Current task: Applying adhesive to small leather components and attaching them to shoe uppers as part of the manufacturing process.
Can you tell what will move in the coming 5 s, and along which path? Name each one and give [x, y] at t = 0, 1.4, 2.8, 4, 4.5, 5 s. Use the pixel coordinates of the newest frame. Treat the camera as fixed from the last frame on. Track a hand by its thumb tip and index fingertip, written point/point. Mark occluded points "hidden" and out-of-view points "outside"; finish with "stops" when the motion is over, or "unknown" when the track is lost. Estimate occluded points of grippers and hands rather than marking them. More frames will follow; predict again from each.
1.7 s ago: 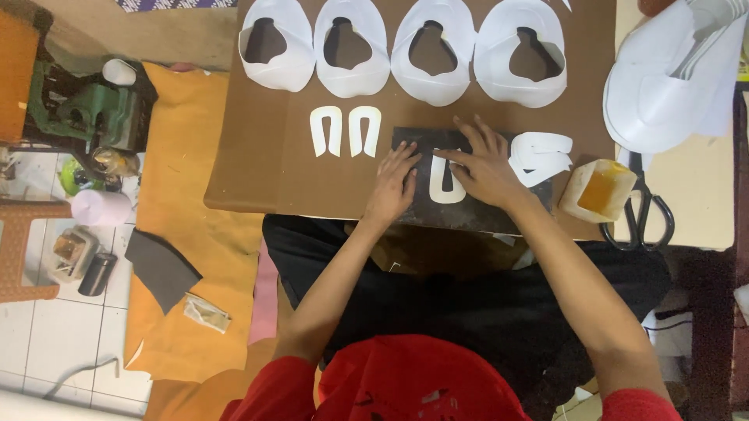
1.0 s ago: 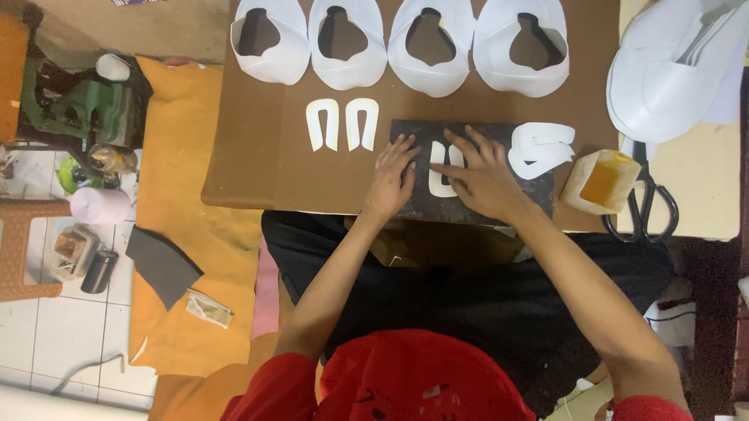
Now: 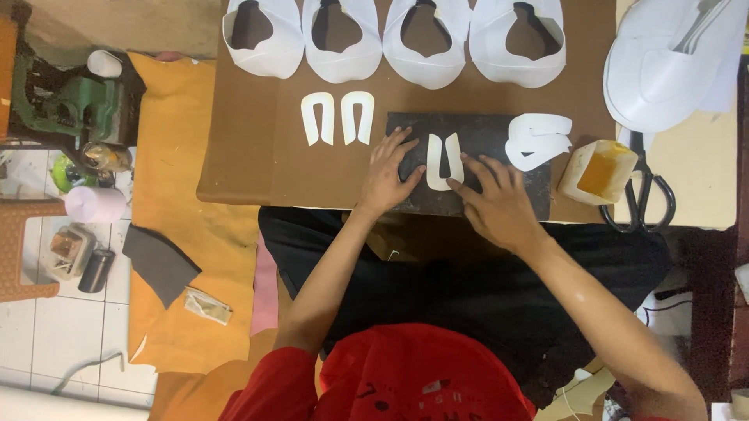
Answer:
left hand: [424, 168]/[419, 140] [418, 165]/[420, 141] [404, 165]/[415, 139] [406, 158]/[419, 137] [406, 158]/[419, 138] [398, 158]/[407, 135]
right hand: [469, 200]/[452, 184] [457, 205]/[456, 186] [547, 198]/[571, 193] [442, 181]/[427, 170] [457, 198]/[440, 191] [484, 168]/[483, 140]

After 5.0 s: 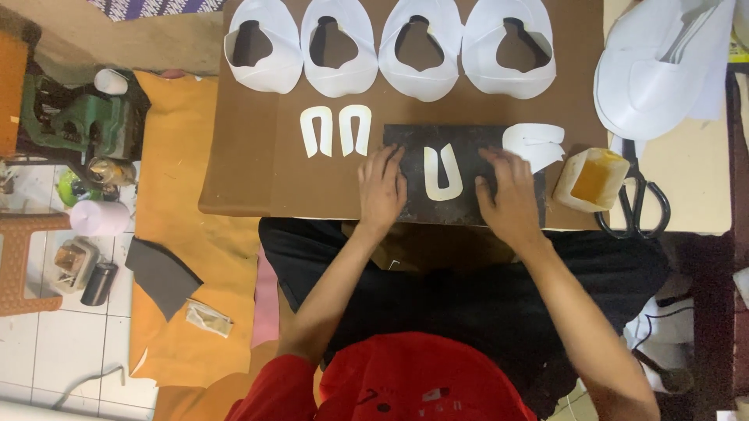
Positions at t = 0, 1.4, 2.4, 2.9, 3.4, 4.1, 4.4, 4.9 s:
white U-shaped leather piece: [442, 178] [442, 174] [352, 190] [352, 188] [362, 186] stops
white U-shaped leather piece: hidden hidden hidden hidden [534, 135] [505, 108] [454, 178] [454, 177]
left hand: [397, 170]/[405, 148] [446, 201]/[438, 192] [347, 208]/[344, 204] [350, 210]/[325, 201] [502, 145]/[504, 127] [491, 116]/[484, 115] [443, 187]/[437, 195] [449, 190]/[436, 168]
right hand: [480, 179]/[479, 152] [488, 190]/[493, 166] [487, 190]/[493, 173] [485, 199]/[497, 175] [565, 173]/[603, 165] [585, 199]/[601, 197] [589, 202]/[608, 194] [584, 206]/[604, 207]

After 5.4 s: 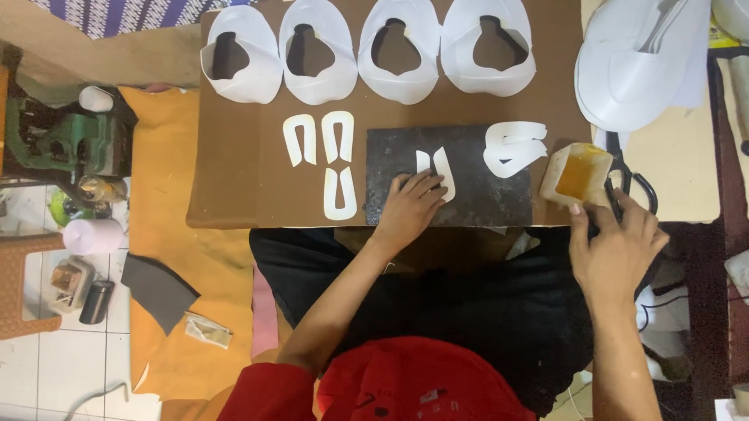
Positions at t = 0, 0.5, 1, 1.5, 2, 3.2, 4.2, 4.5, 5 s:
left hand: [440, 200]/[444, 189] [437, 194]/[448, 184] [438, 193]/[449, 184] [438, 194]/[448, 185] [438, 194]/[448, 185] [430, 189]/[448, 184] [432, 191]/[441, 174] [425, 188]/[433, 168] [400, 184]/[409, 172]
right hand: [574, 206]/[592, 204] [475, 174]/[459, 158] [467, 160]/[446, 153] [472, 167]/[446, 161] [473, 168]/[450, 164] [461, 215]/[446, 204] [463, 219]/[453, 199] [502, 215]/[509, 206] [562, 185]/[578, 186]

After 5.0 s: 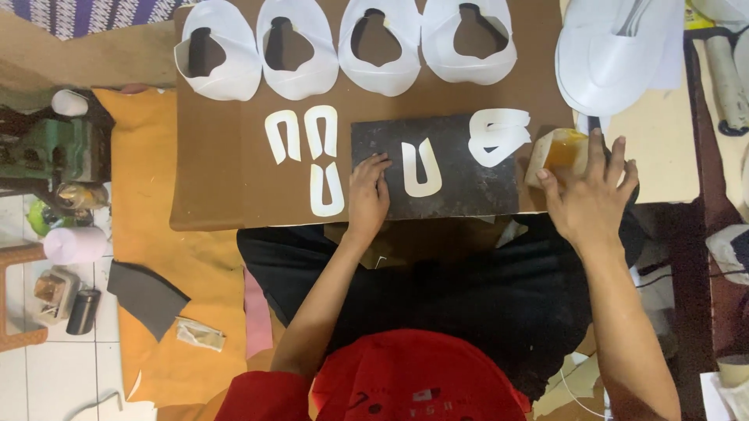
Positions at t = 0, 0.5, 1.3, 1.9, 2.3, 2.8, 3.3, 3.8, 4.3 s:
right hand: [542, 171]/[559, 172] [560, 189]/[569, 185] [426, 154]/[409, 146] [430, 167]/[411, 163] [438, 192]/[412, 187] [454, 195]/[429, 191] [435, 200]/[413, 190] [423, 175]/[406, 160] [420, 183]/[405, 168]

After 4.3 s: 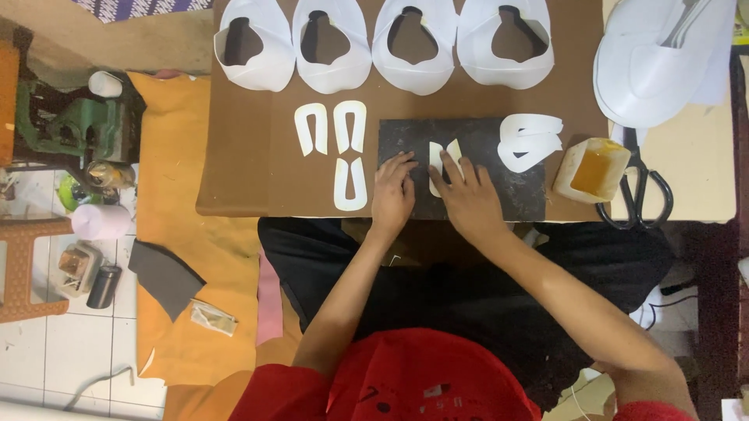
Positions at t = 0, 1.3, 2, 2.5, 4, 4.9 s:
white U-shaped leather piece: [445, 171] [447, 171] [446, 171] [368, 163] [312, 182] [312, 187]
left hand: [406, 175]/[418, 165] [402, 180]/[415, 186] [435, 190]/[437, 185] [351, 176]/[350, 167] [319, 197]/[322, 200] [577, 205]/[583, 135]
right hand: [445, 185]/[431, 169] [487, 186]/[494, 157] [490, 192]/[495, 165] [485, 195]/[492, 169] [483, 203]/[487, 175] [597, 214]/[604, 177]

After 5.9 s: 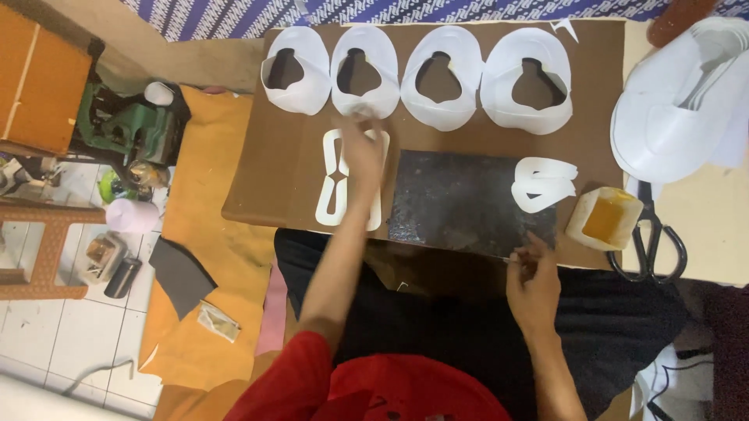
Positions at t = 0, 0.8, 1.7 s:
white shoe upper: [296, 72] [346, 89] [444, 202]
left hand: [377, 124]/[364, 114] [378, 149]/[378, 163] [379, 160]/[374, 155]
right hand: [514, 260]/[530, 238] [510, 253]/[520, 231] [498, 223]/[531, 206]

